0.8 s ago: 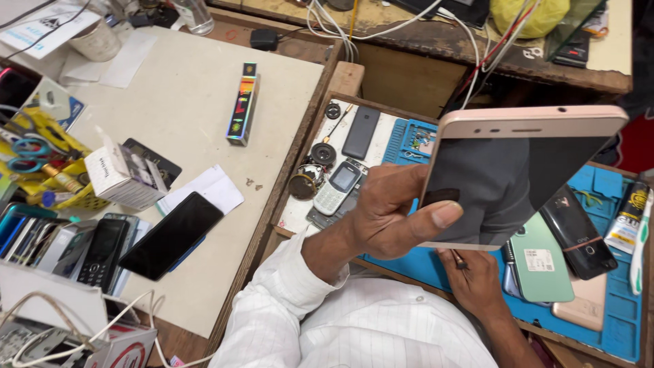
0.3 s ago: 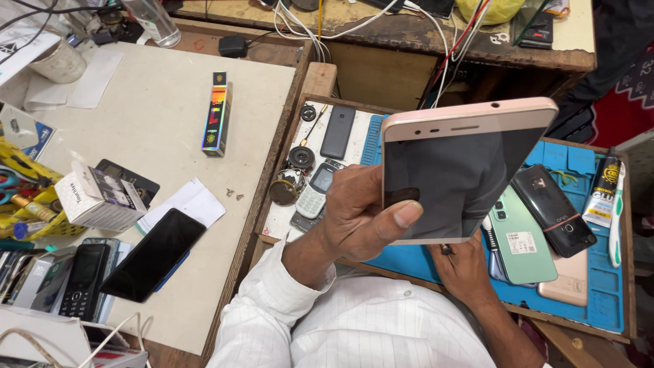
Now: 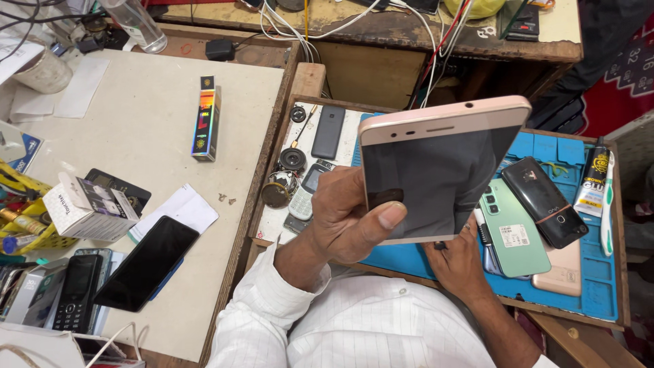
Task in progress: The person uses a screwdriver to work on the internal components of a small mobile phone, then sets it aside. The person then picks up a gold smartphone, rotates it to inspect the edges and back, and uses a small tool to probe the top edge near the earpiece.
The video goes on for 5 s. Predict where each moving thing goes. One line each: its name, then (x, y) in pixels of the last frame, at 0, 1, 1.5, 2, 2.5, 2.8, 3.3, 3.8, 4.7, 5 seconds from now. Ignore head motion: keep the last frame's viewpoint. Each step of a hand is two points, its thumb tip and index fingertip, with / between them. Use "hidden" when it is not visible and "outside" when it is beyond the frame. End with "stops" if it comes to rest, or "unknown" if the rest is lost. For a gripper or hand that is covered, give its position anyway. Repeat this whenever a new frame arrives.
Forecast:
gold smartphone: (431, 172) (394, 146) (391, 151) (400, 165) (406, 168) (404, 168) (404, 168) (386, 151) (386, 147) (413, 152)
left hand: (396, 208)/(409, 177) (371, 183)/(379, 155) (371, 191)/(377, 165) (377, 205)/(384, 170) (380, 207)/(386, 171) (379, 208)/(386, 172) (379, 207)/(386, 170) (368, 193)/(374, 166) (373, 187)/(377, 179) (402, 174)/(410, 165)
right hand: (422, 236)/(418, 224) (421, 232)/(422, 240) (422, 233)/(419, 233) (423, 237)/(417, 230) (422, 238)/(418, 230) (421, 238)/(419, 234) (421, 238)/(421, 236) (421, 234)/(419, 239) (418, 233)/(416, 238) (429, 230)/(419, 221)

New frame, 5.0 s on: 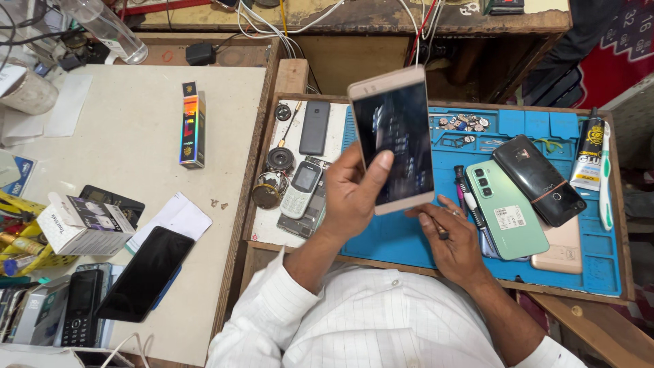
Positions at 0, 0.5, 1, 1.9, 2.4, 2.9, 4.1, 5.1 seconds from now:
gold smartphone: (394, 141) (403, 184) (414, 176) (412, 178) (413, 177) (409, 178) (415, 176) (426, 186)
small copper-coloured screwdriver: (437, 226) (446, 221) (454, 221) (456, 226) (458, 226) (457, 228) (462, 226) (450, 234)
left hand: (385, 164)/(393, 155) (396, 192)/(402, 175) (381, 182)/(395, 170) (380, 187)/(395, 175) (380, 188)/(395, 174) (377, 190)/(391, 177) (386, 186)/(398, 175) (423, 246)/(407, 166)
right hand: (421, 218)/(412, 209) (428, 219)/(422, 210) (438, 215)/(432, 205) (438, 220)/(433, 208) (440, 220)/(434, 211) (438, 223)/(434, 211) (445, 221)/(437, 212) (425, 237)/(427, 229)

